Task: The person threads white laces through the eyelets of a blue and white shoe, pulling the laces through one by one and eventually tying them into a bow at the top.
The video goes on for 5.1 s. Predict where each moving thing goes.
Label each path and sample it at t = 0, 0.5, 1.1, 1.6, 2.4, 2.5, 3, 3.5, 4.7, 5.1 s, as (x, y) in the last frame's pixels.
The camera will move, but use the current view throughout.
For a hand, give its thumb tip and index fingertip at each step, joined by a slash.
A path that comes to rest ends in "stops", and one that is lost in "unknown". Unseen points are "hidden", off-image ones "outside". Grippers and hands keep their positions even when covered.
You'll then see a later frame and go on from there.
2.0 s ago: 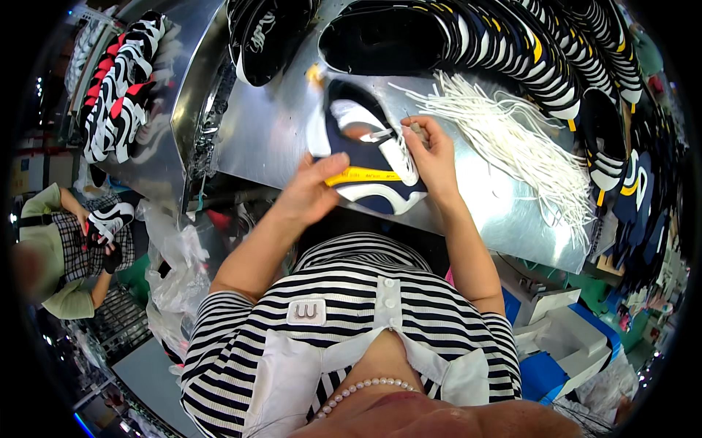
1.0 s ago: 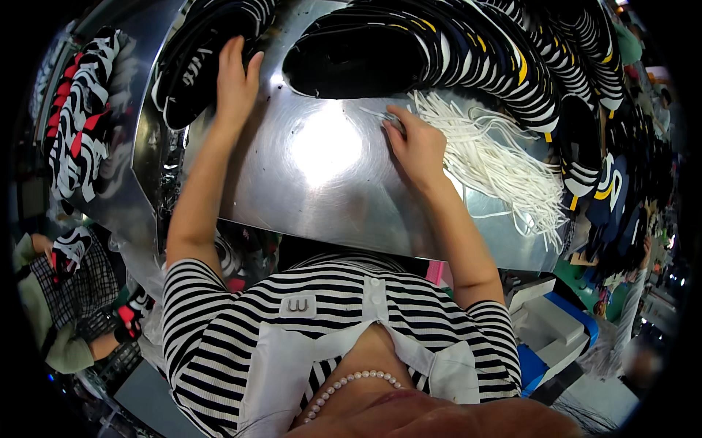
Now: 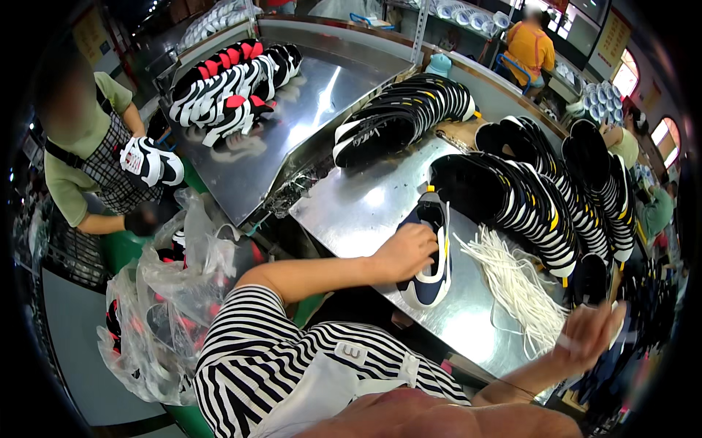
navy and white shoe upper: (428, 250) (414, 248) (430, 242) (431, 244) (427, 247) (426, 248) (424, 253) (445, 268) (431, 267) (431, 264)
white shoelace: (450, 253) (437, 279) (458, 274) (446, 274) (435, 283) (434, 283) (421, 292) (424, 289) (454, 292) (457, 285)
small lacing hook tool: hidden hidden hidden (463, 275) (454, 273) (455, 274) hidden hidden (472, 307) (477, 268)
left hand: (425, 267)/(432, 252) (429, 256)/(413, 244) (449, 249)/(452, 261) (445, 253)/(450, 257) (442, 263)/(444, 257) (440, 265)/(444, 257) (431, 267)/(437, 261) (435, 266)/(430, 272) (427, 277)/(430, 268) (445, 281)/(438, 274)
right hand: (596, 321)/(595, 322) (442, 274)/(443, 274) (465, 265)/(466, 262) (451, 269)/(460, 264) (453, 276)/(453, 274) (453, 276)/(453, 274) (439, 270)/(447, 265) (461, 286)/(478, 279) (458, 300)/(460, 295) (465, 261)/(467, 256)

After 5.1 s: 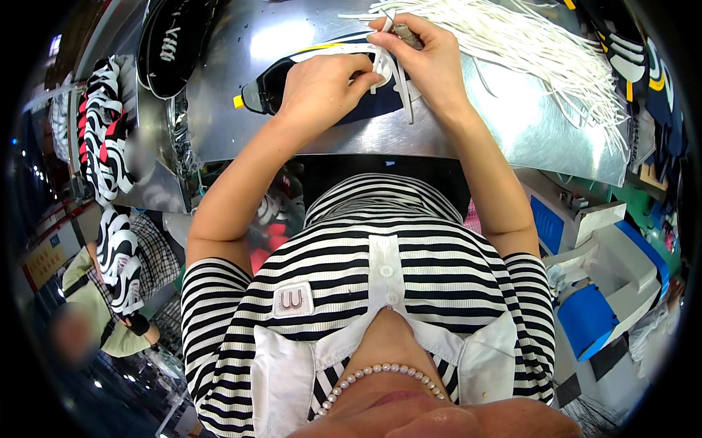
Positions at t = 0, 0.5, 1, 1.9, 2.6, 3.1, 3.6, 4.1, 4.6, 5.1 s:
navy and white shoe upper: (335, 79) (346, 78) (332, 78) (356, 89) (338, 89) (343, 94) (379, 83) (368, 65) (357, 72) (358, 75)
white shoelace: (395, 77) (390, 51) (363, 44) (383, 105) (393, 117) (388, 125) (237, 79) (399, 82) (397, 81) (398, 91)
small lacing hook tool: (406, 35) (406, 94) hidden hidden (453, 100) (448, 81) (487, 70) (485, 62) (432, 62) (414, 65)
left hand: (377, 81)/(364, 78) (379, 72)/(363, 70) (349, 84)/(353, 73) (349, 94)/(353, 95) (364, 92)/(362, 83) (351, 84)/(352, 79) (137, 111)/(136, 112) (356, 36)/(357, 32) (367, 57)/(364, 75) (387, 64)/(372, 59)
right hand: (373, 40)/(378, 29) (396, 95)/(403, 90) (360, 82)/(376, 59) (388, 90)/(416, 61) (434, 77)/(437, 67) (405, 87)/(431, 70) (449, 71)/(465, 60) (446, 56)/(454, 49) (404, 61)/(409, 50) (397, 73)/(412, 56)

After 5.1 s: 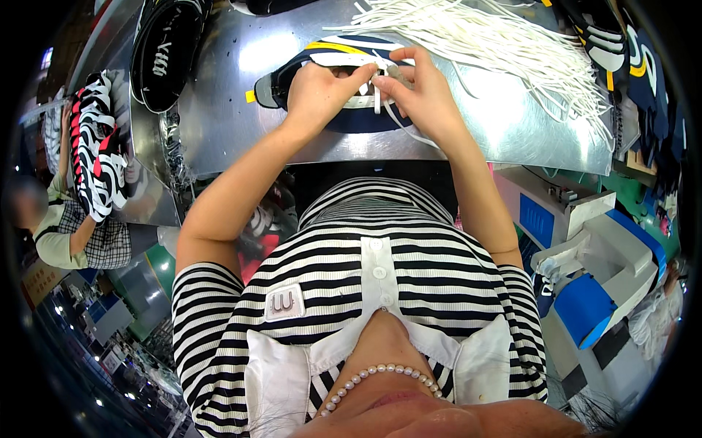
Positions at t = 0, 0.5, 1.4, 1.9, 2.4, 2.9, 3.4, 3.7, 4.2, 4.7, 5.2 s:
navy and white shoe upper: (342, 85) (340, 89) (348, 90) (335, 89) (349, 92) (349, 87) (344, 97) (340, 103) (334, 105) (332, 109) (326, 108)
white shoelace: (381, 99) (377, 104) (360, 93) (190, 74) (381, 99) (382, 94) (379, 117) (382, 130) (374, 119) (367, 115) (370, 123)
small lacing hook tool: (395, 72) hidden hidden hidden (398, 102) (387, 115) (421, 102) (371, 103) (372, 80) (383, 97) (404, 94)
left hand: (369, 73)/(356, 69) (368, 75)/(353, 90) (351, 79)/(346, 55) (146, 90)/(148, 82) (359, 109)/(352, 96) (360, 108)/(353, 96) (354, 120)/(350, 110) (351, 133)/(348, 127) (353, 114)/(330, 71) (342, 102)/(330, 85) (343, 111)/(335, 87)
right hand: (379, 81)/(393, 64) (392, 80)/(396, 77) (365, 56)/(367, 53) (379, 63)/(376, 55) (394, 107)/(395, 94) (383, 116)/(391, 108) (390, 110)/(398, 100) (359, 111)/(357, 102) (352, 87)/(354, 85) (369, 97)/(377, 91) (357, 101)/(364, 85)

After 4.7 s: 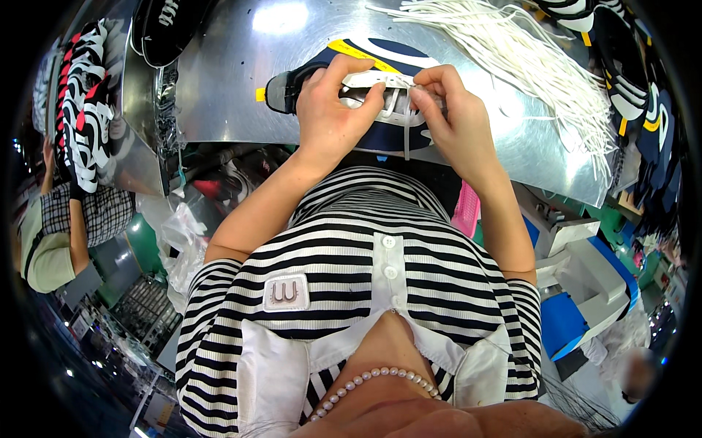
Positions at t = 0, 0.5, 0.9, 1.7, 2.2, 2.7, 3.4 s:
navy and white shoe upper: (362, 93) (358, 92) (363, 92) (381, 79) (399, 44) (375, 71) (378, 69)
white shoelace: (401, 109) (401, 117) (400, 98) (418, 95) (431, 60) (414, 81) (417, 65)
small lacing hook tool: (426, 95) (447, 98) (464, 100) (432, 137) (460, 110) (447, 93) (430, 110)
left hand: (375, 88)/(366, 68) (375, 99)/(374, 72) (367, 82)/(365, 57) (395, 107)/(394, 89) (410, 85)/(409, 67) (387, 86)/(390, 73) (402, 91)/(389, 73)
right hand: (412, 92)/(419, 87) (394, 92)/(405, 77) (447, 103)/(454, 96) (409, 137)/(416, 136) (427, 107)/(430, 101) (417, 91)/(417, 85) (426, 108)/(431, 102)

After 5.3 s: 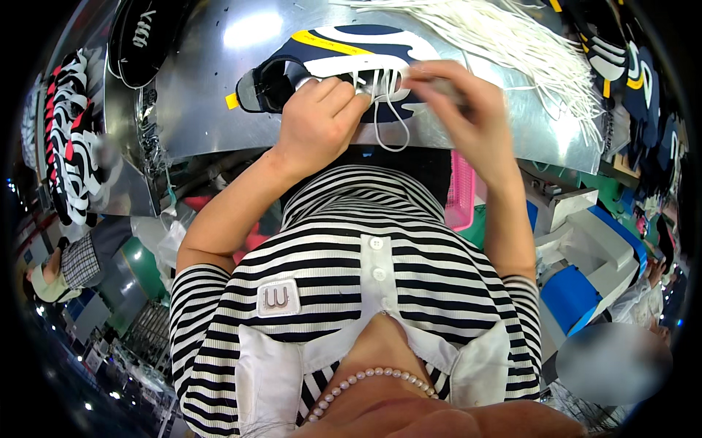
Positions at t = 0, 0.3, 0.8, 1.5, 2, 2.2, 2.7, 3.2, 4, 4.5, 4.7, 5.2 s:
navy and white shoe upper: (340, 72) (330, 79) (345, 84) (319, 86) (318, 85) (319, 84) (329, 81) (336, 81) (332, 73) stops
white shoelace: (384, 96) (371, 107) (414, 61) (356, 82) (357, 86) (359, 84) (364, 77) (354, 69) (358, 66) (355, 60) (356, 66) (363, 65)
small lacing hook tool: (450, 94) (435, 84) (409, 68) (376, 50) (384, 57) (387, 59) (394, 65) (403, 83) (416, 112) (384, 69) (387, 76) (374, 98)
left hand: (355, 113)/(361, 103) (349, 107)/(353, 101) (356, 112)/(363, 98) (348, 68)/(322, 48) (338, 76)/(322, 48) (340, 83)/(338, 52) (350, 68)/(335, 34) (346, 80)/(347, 44) (320, 88)/(313, 59) (343, 97)/(331, 77) (342, 93)/(329, 77) (343, 97)/(338, 79)
right hand: (417, 92)/(410, 70) (369, 85)/(369, 73) (534, 2)/outside (354, 57)/(354, 47) (365, 74)/(369, 58) (347, 71)/(347, 51) (376, 65)/(380, 53) (371, 78)/(365, 63) (380, 116)/(377, 109) (356, 70)/(360, 72) (361, 78)/(369, 70) (362, 102)/(375, 100)

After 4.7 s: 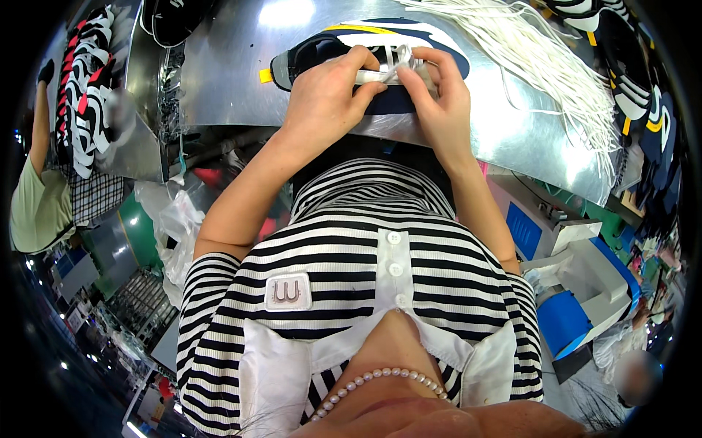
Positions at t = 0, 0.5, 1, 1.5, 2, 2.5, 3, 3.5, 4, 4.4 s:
navy and white shoe upper: (371, 65) (372, 63) (373, 76) (375, 92) (379, 77) (366, 77) (355, 82) stops
white shoelace: (397, 61) (403, 62) (411, 86) (411, 86) (401, 83) (387, 87) (369, 99) (369, 99) (369, 99) (361, 94)
small lacing hook tool: (426, 77) (409, 97) (431, 83) (453, 69) (435, 89) (417, 111) (412, 87) (398, 87) (403, 93) (378, 106)
left hand: (378, 86)/(368, 68) (379, 91)/(376, 72) (382, 108)/(386, 88) (359, 117)/(348, 99) (340, 102)/(313, 72) (324, 60)/(348, 57) (353, 73)/(361, 52) (361, 64)/(373, 50) (368, 62)/(378, 50) (367, 61)/(378, 49)
right hand: (400, 75)/(409, 68) (397, 98)/(409, 98) (447, 77)/(443, 67) (437, 61)/(439, 51) (397, 109)/(401, 103) (390, 113)/(395, 109) (388, 84)/(393, 75) (381, 84)/(386, 74) (382, 95)/(385, 84) (363, 109)/(364, 98)

